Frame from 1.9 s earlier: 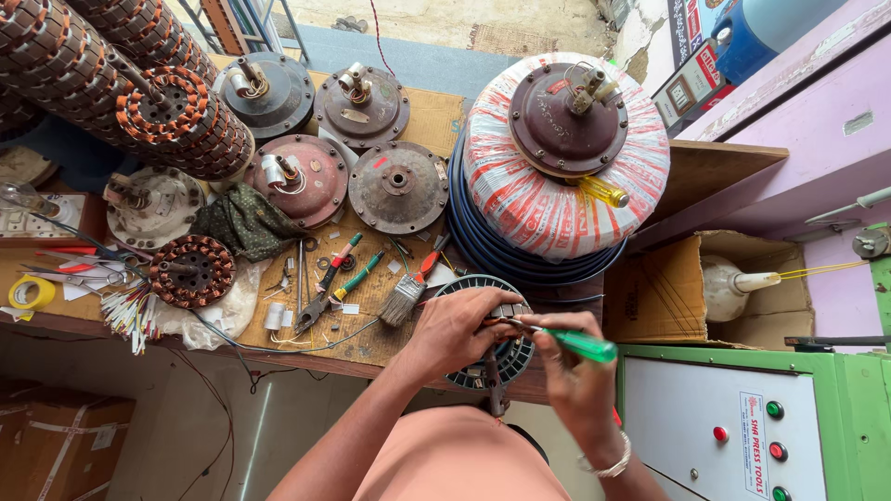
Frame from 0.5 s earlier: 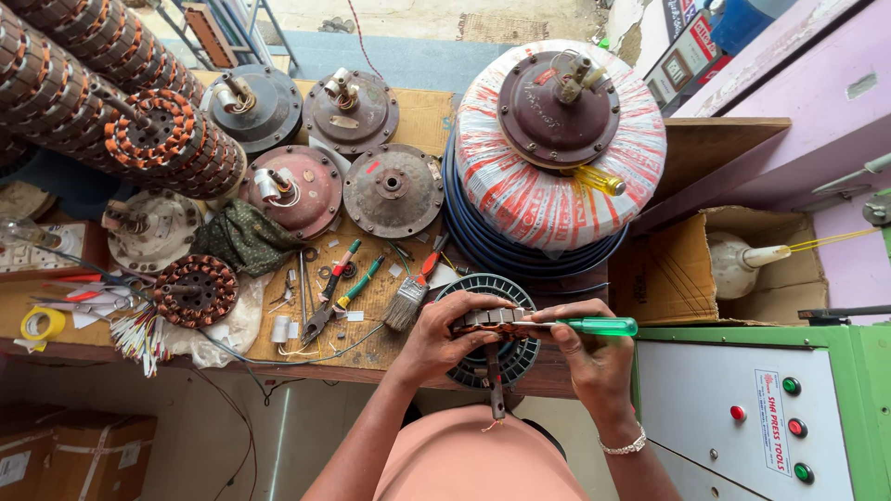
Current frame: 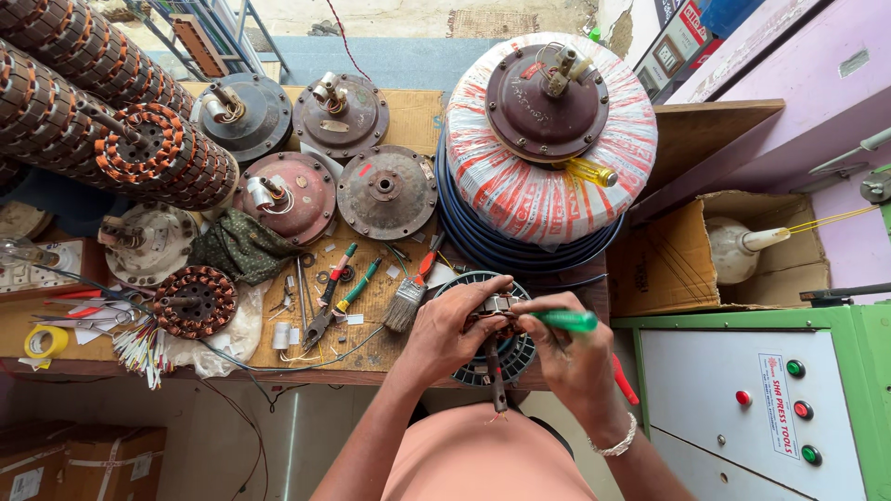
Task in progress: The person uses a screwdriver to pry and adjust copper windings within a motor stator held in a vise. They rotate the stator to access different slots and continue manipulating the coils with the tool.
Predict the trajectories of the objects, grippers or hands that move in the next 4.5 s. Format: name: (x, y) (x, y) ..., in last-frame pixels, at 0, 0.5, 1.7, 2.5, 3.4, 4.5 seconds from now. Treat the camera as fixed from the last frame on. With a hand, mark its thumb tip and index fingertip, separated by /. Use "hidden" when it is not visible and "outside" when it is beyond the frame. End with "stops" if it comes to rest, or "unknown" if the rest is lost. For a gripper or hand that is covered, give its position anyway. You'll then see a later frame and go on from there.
green-handled screwdriver: (548, 319) (553, 313) (562, 312) (596, 309) (548, 332) (567, 317)
right hand: (519, 323)/(521, 308) (530, 309)/(524, 301) (542, 311)/(544, 301) (590, 310)/(578, 300) (520, 324)/(523, 309) (535, 322)/(532, 312)

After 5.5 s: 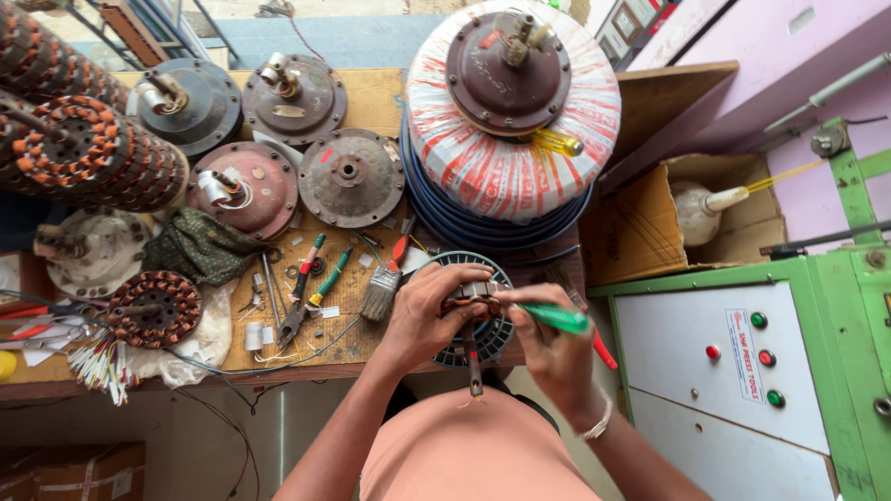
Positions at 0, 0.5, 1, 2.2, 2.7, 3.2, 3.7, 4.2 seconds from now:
green-handled screwdriver: (540, 312) (552, 294) (548, 292) (529, 305) (541, 310) (557, 304) (552, 306) (515, 314)
left hand: (478, 310)/(481, 274) (464, 316)/(466, 279) (479, 316)/(480, 279) (482, 303)/(478, 271) (483, 307)/(476, 271) (472, 326)/(466, 287) (470, 321)/(467, 284) (469, 319)/(472, 281)
right hand: (515, 303)/(512, 293) (531, 295)/(525, 286) (526, 294)/(522, 283) (497, 305)/(497, 294) (506, 308)/(508, 296) (536, 306)/(531, 296) (534, 307)/(530, 296) (489, 313)/(493, 294)

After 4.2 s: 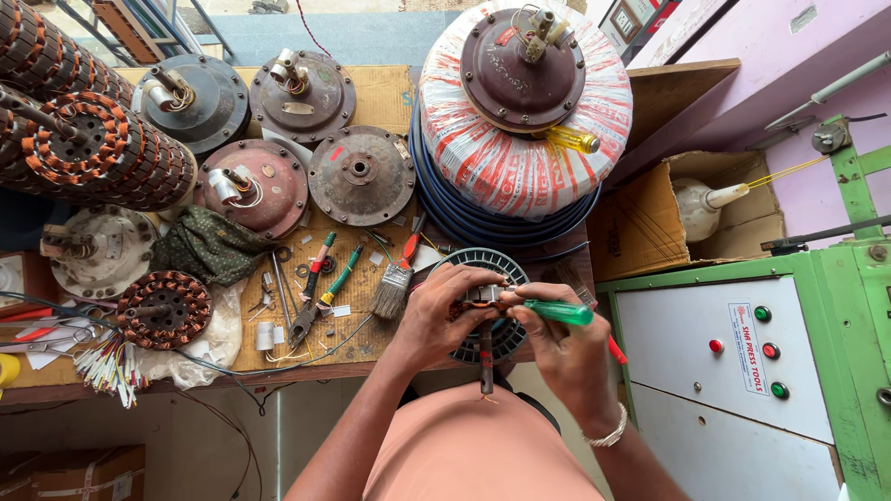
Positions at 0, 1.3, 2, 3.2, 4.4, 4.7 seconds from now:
green-handled screwdriver: (543, 309) (542, 326) (533, 332) (526, 326) (582, 315) (587, 319)
copper-wound stator with shaft: (486, 301) (490, 294) (492, 292) (494, 292) (499, 305) (478, 284)
left hand: (492, 315)/(496, 277) (491, 307)/(493, 269) (489, 306)/(494, 269) (489, 303)/(492, 273) (504, 319)/(509, 290) (483, 296)/(477, 274)
right hand: (517, 309)/(520, 290) (545, 344)/(541, 315) (524, 336)/(520, 307) (524, 329)/(519, 314) (589, 312)/(569, 303) (597, 310)/(569, 306)

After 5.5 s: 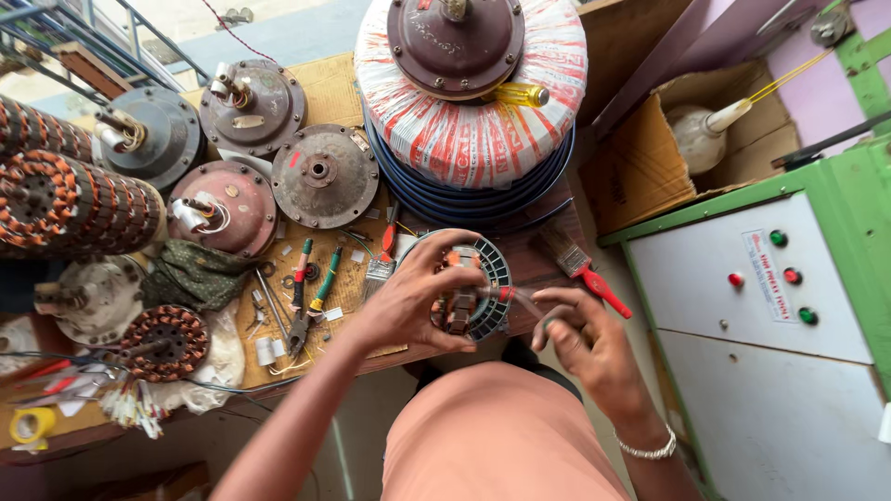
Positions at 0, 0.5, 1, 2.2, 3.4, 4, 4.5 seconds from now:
green-handled screwdriver: (546, 315) (513, 326) (522, 300) (649, 292) (619, 286) (618, 271) (622, 281)
copper-wound stator with shaft: (459, 291) (459, 283) (461, 288) (470, 308) (490, 297) (499, 321) (470, 389)
left hand: (472, 351)/(484, 280) (501, 322)/(421, 236) (496, 331)/(454, 246) (455, 344)/(508, 270) (504, 318)/(483, 293) (519, 359)/(488, 321) outside/(622, 466)
right hand: (548, 321)/(537, 290) (505, 330)/(493, 297) (508, 311)/(487, 284) (636, 323)/(657, 268) (625, 292)/(623, 267) (633, 265)/(618, 252) (641, 280)/(625, 268)

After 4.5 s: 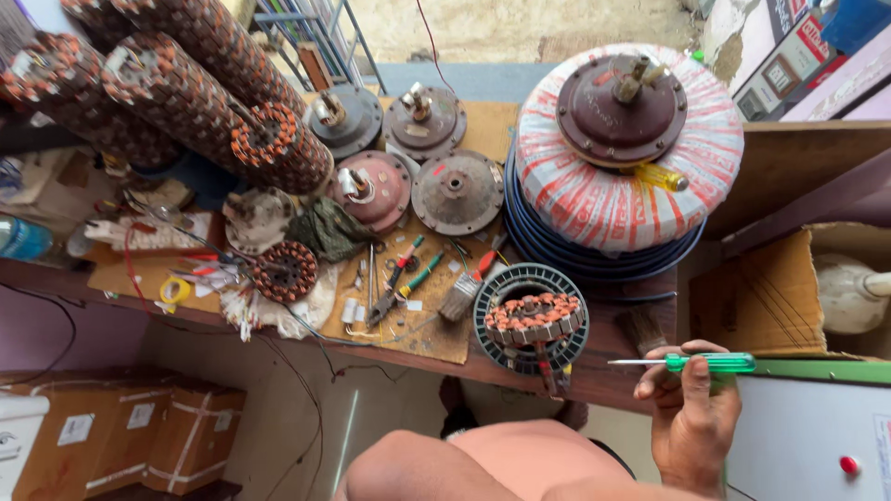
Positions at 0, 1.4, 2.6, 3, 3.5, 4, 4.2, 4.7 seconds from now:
green-handled screwdriver: (682, 363) (604, 352) (660, 340) (648, 362) (600, 381) (598, 384) (596, 388) (597, 391)
left hand: (623, 461)/(631, 409) (535, 352)/(533, 314) (536, 356)/(524, 324) (533, 363)/(534, 323) (542, 355)/(543, 320) (545, 354)/(544, 322) (546, 351)/(548, 318) (549, 352)/(551, 319)
right hand: (702, 368)/(689, 354) (589, 349)/(593, 338) (687, 330)/(659, 329) (631, 364)/(645, 348) (573, 377)/(588, 362) (564, 374)/(568, 363) (563, 375)/(570, 360) (566, 381)/(573, 363)

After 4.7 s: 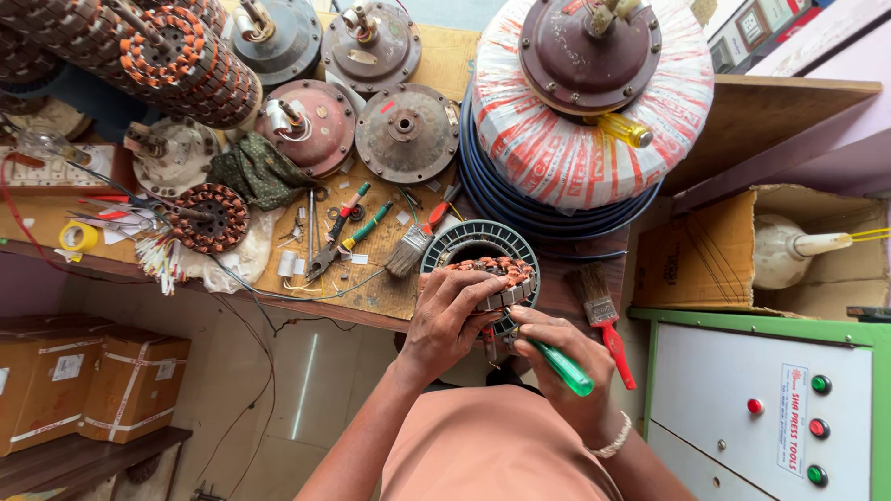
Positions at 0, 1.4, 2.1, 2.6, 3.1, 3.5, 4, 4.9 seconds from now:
green-handled screwdriver: (547, 354) (580, 332) (577, 336) (602, 317) (585, 334) (568, 347) (562, 346) (558, 353)
left hand: (501, 311)/(504, 276) (528, 303)/(524, 268) (527, 303)/(523, 270) (499, 307)/(481, 272) (502, 322)/(501, 290) (508, 322)/(507, 280) stops
right hand: (516, 343)/(525, 324) (553, 326)/(553, 307) (550, 330)/(551, 308) (584, 315)/(574, 300) (553, 335)/(552, 314) (533, 338)/(534, 322) (526, 338)/(525, 317) (529, 342)/(532, 325)

